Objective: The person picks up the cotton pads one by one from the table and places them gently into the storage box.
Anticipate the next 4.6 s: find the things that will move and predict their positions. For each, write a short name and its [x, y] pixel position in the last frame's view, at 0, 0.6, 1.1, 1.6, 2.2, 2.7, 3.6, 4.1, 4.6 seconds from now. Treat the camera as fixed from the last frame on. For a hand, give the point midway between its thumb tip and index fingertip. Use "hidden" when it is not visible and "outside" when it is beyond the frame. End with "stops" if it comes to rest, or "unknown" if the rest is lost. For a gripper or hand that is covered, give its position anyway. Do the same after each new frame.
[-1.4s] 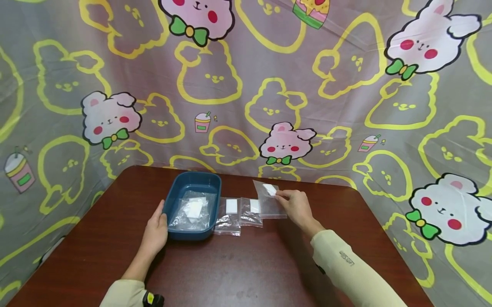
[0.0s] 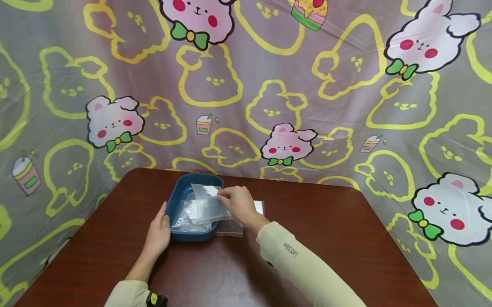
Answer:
cotton pad in large clear zip bag: [208, 203] [192, 204] [190, 206] [191, 214] stops
right hand: [215, 197] [198, 197] [195, 199] [196, 201] [203, 202] [227, 203] [258, 215] stops

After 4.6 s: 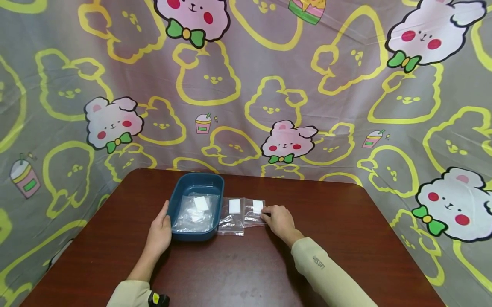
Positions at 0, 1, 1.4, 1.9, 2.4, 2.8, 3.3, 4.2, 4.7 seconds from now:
cotton pad in small clear zip bag: [254, 212] [254, 215] [256, 215] [257, 211] [257, 201] [256, 193] [257, 189] [216, 196] [195, 196]
right hand: [260, 215] [261, 216] [263, 215] [264, 211] [264, 202] [264, 193] [264, 189] [224, 196] [202, 193]

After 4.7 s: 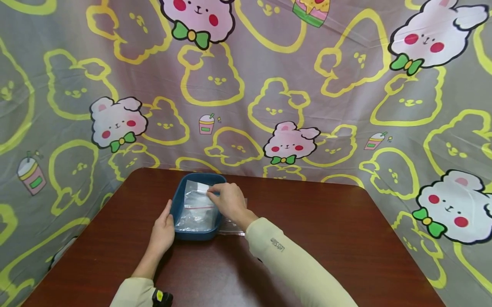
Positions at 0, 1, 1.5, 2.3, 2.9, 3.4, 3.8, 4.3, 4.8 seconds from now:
cotton pad in small clear zip bag: [198, 195] [197, 203] [200, 210] stops
cotton pad in clear zip bag: [231, 225] [231, 225] [231, 225] [231, 225] [231, 225] [241, 212] stops
right hand: [205, 193] [202, 197] [207, 200] [224, 204] [234, 217] [235, 217] [236, 216] [238, 218] [239, 219]

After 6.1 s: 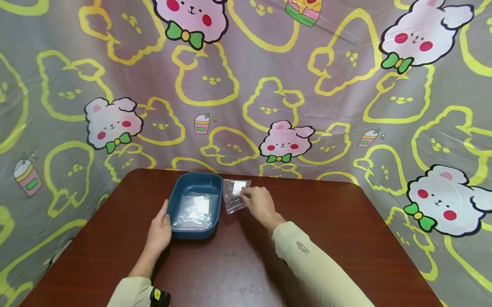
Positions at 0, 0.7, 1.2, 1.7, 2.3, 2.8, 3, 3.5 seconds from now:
cotton pad in clear zip bag: [235, 194] [233, 191] [213, 195] [193, 199] [190, 201] [191, 210] stops
right hand: [238, 196] [235, 192] [216, 197] [196, 198] [193, 200] [193, 207] [194, 208] [199, 207]

